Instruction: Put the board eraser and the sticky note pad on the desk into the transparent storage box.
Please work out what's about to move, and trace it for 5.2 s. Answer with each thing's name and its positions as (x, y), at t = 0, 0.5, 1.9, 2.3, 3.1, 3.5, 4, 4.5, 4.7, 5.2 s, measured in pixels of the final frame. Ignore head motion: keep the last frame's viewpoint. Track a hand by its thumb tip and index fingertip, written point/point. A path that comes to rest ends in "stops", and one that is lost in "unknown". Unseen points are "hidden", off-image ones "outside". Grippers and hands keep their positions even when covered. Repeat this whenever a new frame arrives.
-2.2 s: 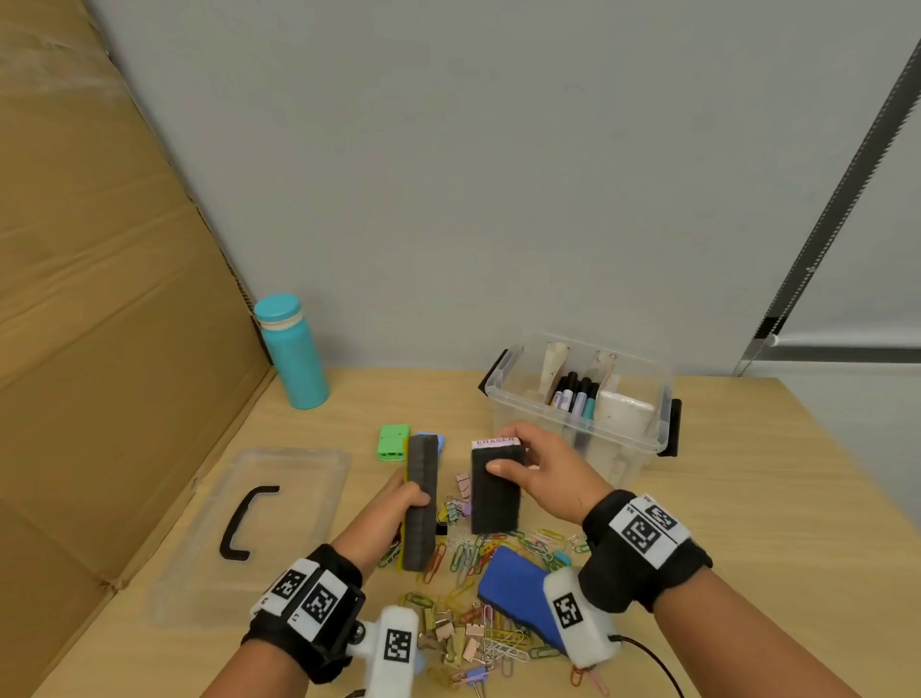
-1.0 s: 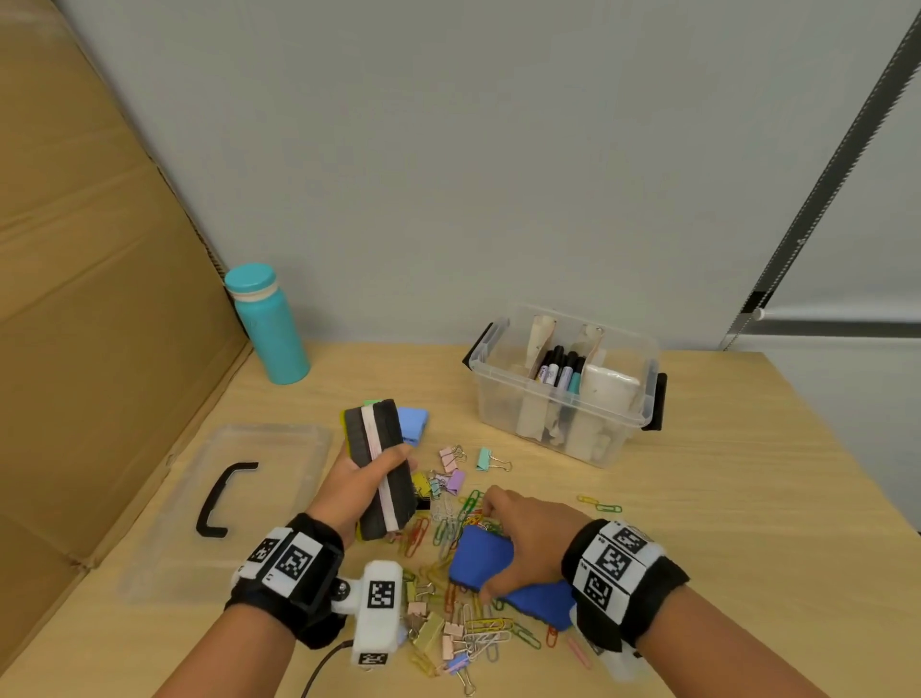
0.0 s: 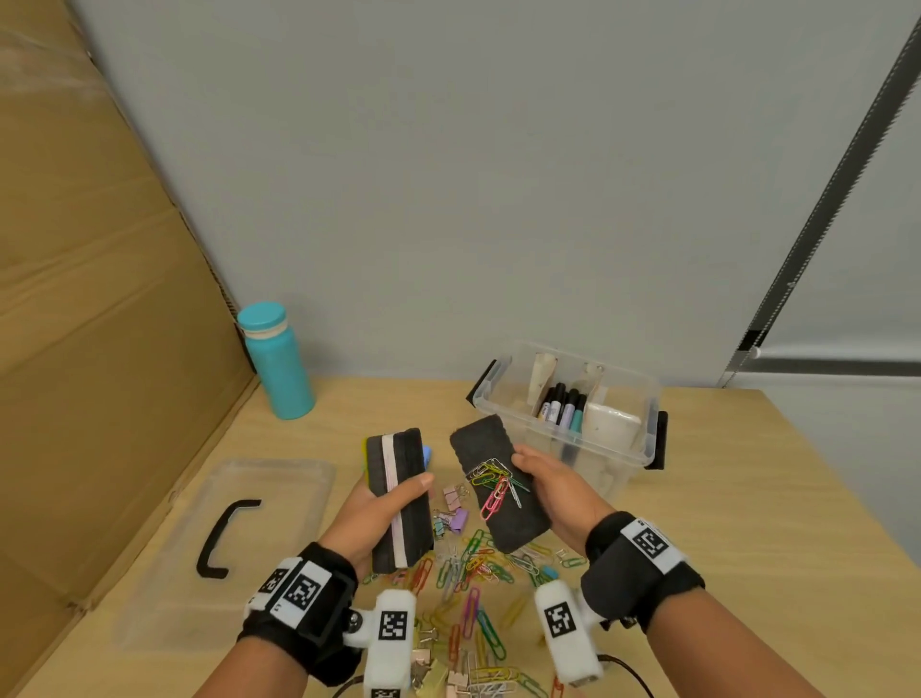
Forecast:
yellow-backed board eraser: (381, 502) (399, 501) (381, 516) (381, 517) (373, 520) (378, 521) (386, 525) (371, 516) (381, 521) (364, 509)
board eraser with white edge and orange label: (409, 496) (421, 493) (406, 511) (408, 512) (398, 516) (404, 516) (410, 521) (395, 513) (407, 517) (388, 503)
blue board eraser: (499, 482) (456, 493) (438, 505) (436, 507) (433, 509) (439, 510) (444, 514) (431, 503) (440, 508) (420, 488)
bunch of colored paper clips: (497, 485) (467, 494) (450, 514) (448, 497) (443, 503) (446, 500) (448, 499) hidden hidden hidden
left hand: (430, 478)/(428, 473) (449, 476)/(455, 462) (429, 485)/(435, 480) (437, 488)/(436, 489) (425, 485)/(430, 489) (430, 490)/(433, 490) (437, 495)/(439, 492) (420, 490)/(429, 484) (430, 493)/(437, 487) (418, 474)/(420, 471)
right hand: (510, 458)/(489, 460) (469, 470)/(446, 461) (472, 518)/(466, 506) (449, 525)/(449, 517) (470, 545)/(462, 533) (453, 515)/(451, 513) (449, 506)/(442, 487) (483, 533)/(473, 530) (443, 499)/(438, 486) (476, 553)/(467, 557)

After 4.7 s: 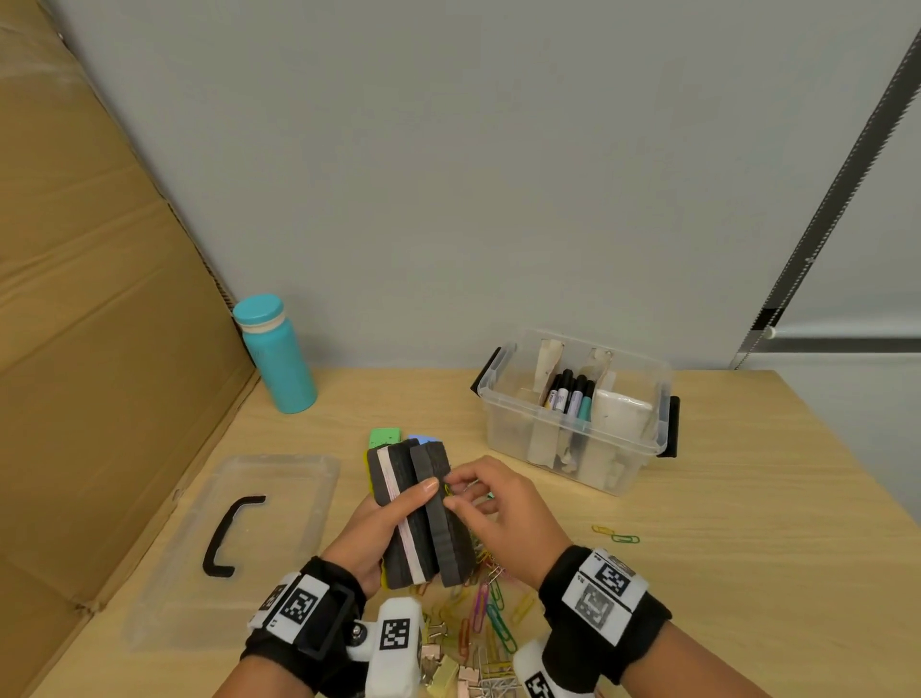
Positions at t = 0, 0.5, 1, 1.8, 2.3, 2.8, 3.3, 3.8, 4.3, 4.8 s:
yellow-backed board eraser: (386, 518) (368, 507) (379, 492) (359, 497) (385, 503) (434, 480) (390, 478) (395, 485) (409, 488) (549, 314)
board eraser with white edge and orange label: (412, 514) (392, 500) (400, 483) (385, 491) (408, 495) (463, 475) (523, 339) (518, 385) (514, 401) (530, 383)
blue board eraser: (443, 514) (419, 494) (410, 454) (480, 373) (482, 382) stops
left hand: (434, 489)/(442, 482) (422, 470)/(425, 466) (410, 442)/(436, 454) (398, 459)/(404, 468) (407, 469)/(417, 471) (465, 478)/(447, 427) (417, 464)/(397, 423) (422, 474)/(403, 435) (437, 479)/(412, 434) (510, 351)/(501, 328)
right hand: (448, 495)/(443, 481) (484, 548)/(475, 551) (435, 528)/(429, 450) (532, 364)/(535, 361) (528, 363)/(511, 343) (436, 429)/(429, 406) (528, 320)/(526, 297) (528, 377)/(529, 372) (509, 355)/(502, 336) (564, 320)/(562, 310)

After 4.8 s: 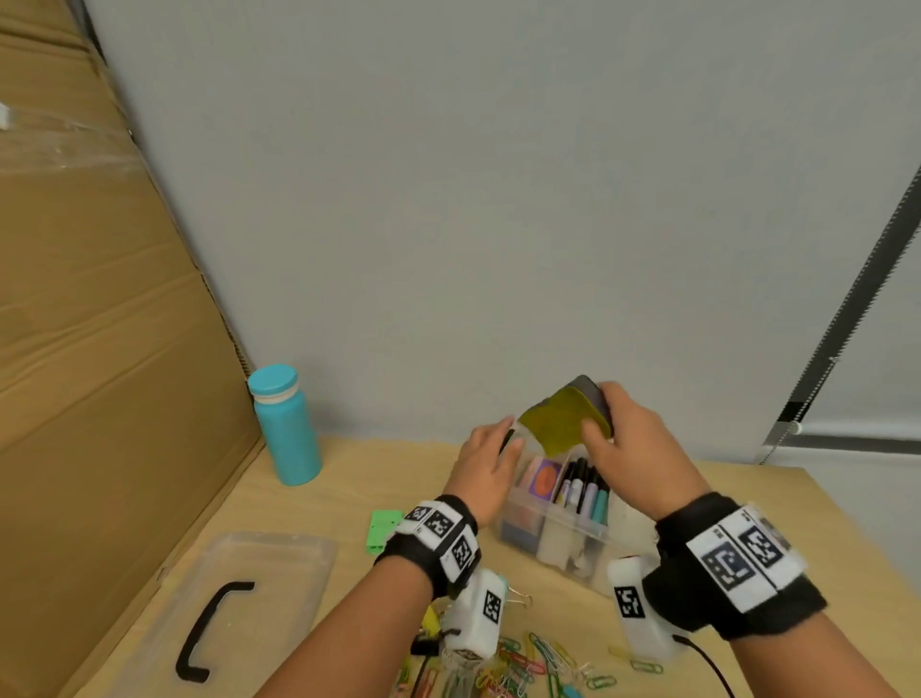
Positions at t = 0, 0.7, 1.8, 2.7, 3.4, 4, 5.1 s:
yellow-backed board eraser: (566, 414) (532, 479) (545, 487) stops
small green block: (383, 530) (383, 530) (395, 531) (404, 534) (417, 527) (426, 510) (538, 468)
small light blue block: (421, 542) (421, 542) (415, 543) (495, 455) (517, 489) (530, 497) (530, 497)
left hand: (523, 444)/(514, 416) (511, 477)/(502, 448) (386, 540)/(408, 500) (405, 546)/(412, 499) (431, 545)/(428, 491) (438, 534)/(424, 469) (516, 477)/(517, 436)
right hand: (581, 420)/(579, 409) (547, 456)/(545, 436) (437, 550)/(426, 515) (487, 475)/(508, 428) (520, 509)/(525, 488) (533, 461)/(526, 435) (527, 454)/(538, 440)

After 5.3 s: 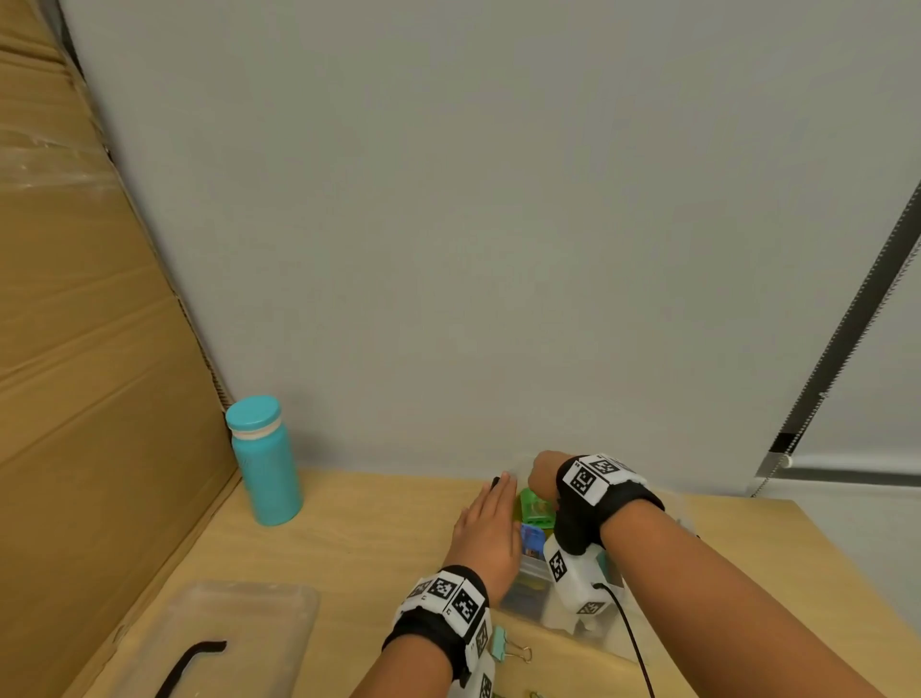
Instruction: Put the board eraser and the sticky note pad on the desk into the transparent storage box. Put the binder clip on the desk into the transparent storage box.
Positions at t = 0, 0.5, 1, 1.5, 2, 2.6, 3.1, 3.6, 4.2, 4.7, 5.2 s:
mint binder clip: (499, 643) (499, 643) (499, 643) (499, 643) (509, 662) hidden hidden hidden hidden hidden hidden
purple binder clip: (465, 680) (465, 680) (465, 680) (465, 680) (465, 680) (463, 681) (549, 650) hidden hidden hidden hidden
small teal binder clip: hidden hidden hidden hidden hidden (446, 637) (452, 638) (463, 651) (651, 542) hidden hidden
left hand: (515, 519)/(512, 473) (516, 521)/(511, 473) (478, 488)/(489, 455) (452, 653)/(462, 612) (451, 646)/(448, 632) (396, 616)/(403, 605) (448, 642)/(440, 620) (462, 654)/(462, 635) (651, 545)/(656, 522) (656, 542)/(663, 516) (466, 578)/(491, 540)
right hand: (532, 510)/(536, 469) (542, 512)/(537, 478) (541, 490)/(542, 479) (503, 625)/(492, 614) (505, 671)/(503, 644) (465, 695)/(470, 654) (541, 668)/(545, 641) (638, 504)/(655, 506) (688, 584)/(696, 531) (698, 584)/(704, 532) (685, 594)/(696, 546)

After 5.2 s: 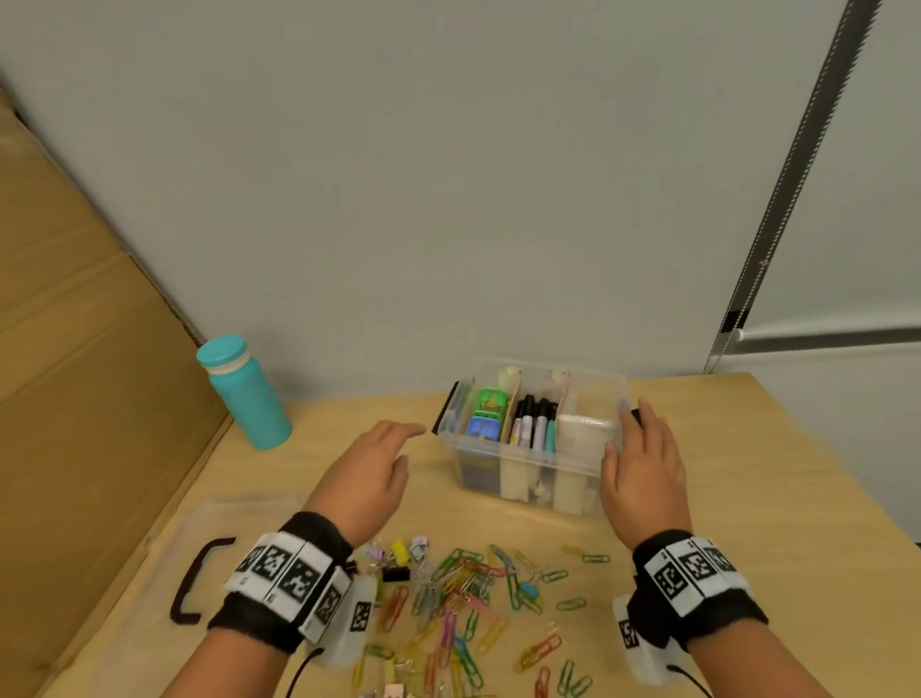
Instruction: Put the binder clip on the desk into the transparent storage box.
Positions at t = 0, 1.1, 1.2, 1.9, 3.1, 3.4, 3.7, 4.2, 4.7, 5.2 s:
yellow binder clip: (400, 551) (400, 551) (400, 551) (400, 551) (599, 392) hidden hidden hidden hidden hidden
black binder clip: (396, 573) (392, 534) (385, 520) hidden hidden hidden hidden hidden hidden hidden
black binder clip: hidden (350, 573) (350, 573) (350, 573) (350, 573) (350, 573) (350, 573) (350, 573) (344, 569) (290, 530)
small lavender binder clip: (419, 547) (421, 540) (422, 541) (489, 510) hidden hidden hidden hidden hidden hidden
left hand: (409, 454)/(431, 423) (379, 518)/(376, 523) (373, 507)/(367, 512) (410, 566)/(396, 536) (597, 407)/(592, 376) (595, 402)/(600, 366) (558, 413)/(574, 376) (331, 567)/(336, 530) (355, 571)/(355, 543) (305, 538)/(302, 515)
right hand: (610, 449)/(624, 410) (433, 541)/(416, 524) (436, 541)/(419, 528) (486, 514)/(471, 524) (616, 442)/(625, 401) (619, 439)/(628, 397) (618, 442)/(625, 401) (524, 498)/(515, 461) (365, 545)/(375, 528) (390, 520)/(383, 514)

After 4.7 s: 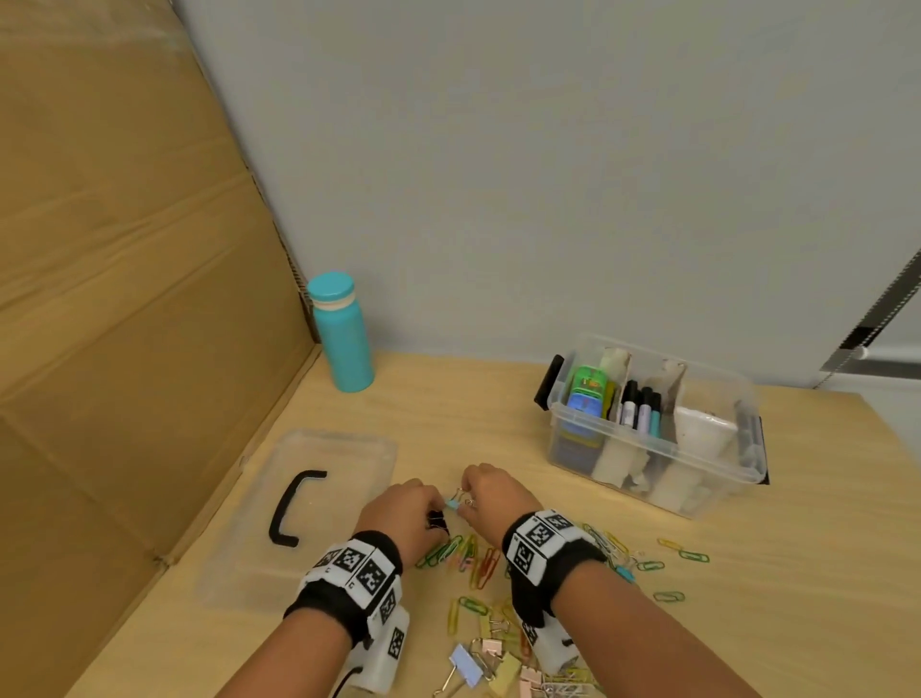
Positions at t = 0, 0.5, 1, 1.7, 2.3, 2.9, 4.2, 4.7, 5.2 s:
black binder clip: (436, 521) (394, 474) (414, 499) (448, 540) (481, 490) hidden hidden hidden hidden
periwinkle binder clip: (466, 665) (466, 665) (466, 665) (470, 551) (508, 494) (730, 382) hidden hidden hidden
left hand: (448, 525)/(446, 498) (409, 485)/(405, 462) (468, 589)/(445, 586) (480, 571)/(470, 541) (518, 510)/(507, 484) (723, 393)/(728, 367) (498, 650)/(526, 628) (483, 630)/(498, 618) (531, 697)/(535, 637)
right hand: (458, 502)/(466, 486) (486, 482)/(482, 475) (459, 505)/(458, 500) (665, 398)/(657, 403) (716, 375)/(710, 388) (755, 456)/(754, 420) outside/(538, 685) (572, 693)/(546, 652) (599, 683)/(570, 627)

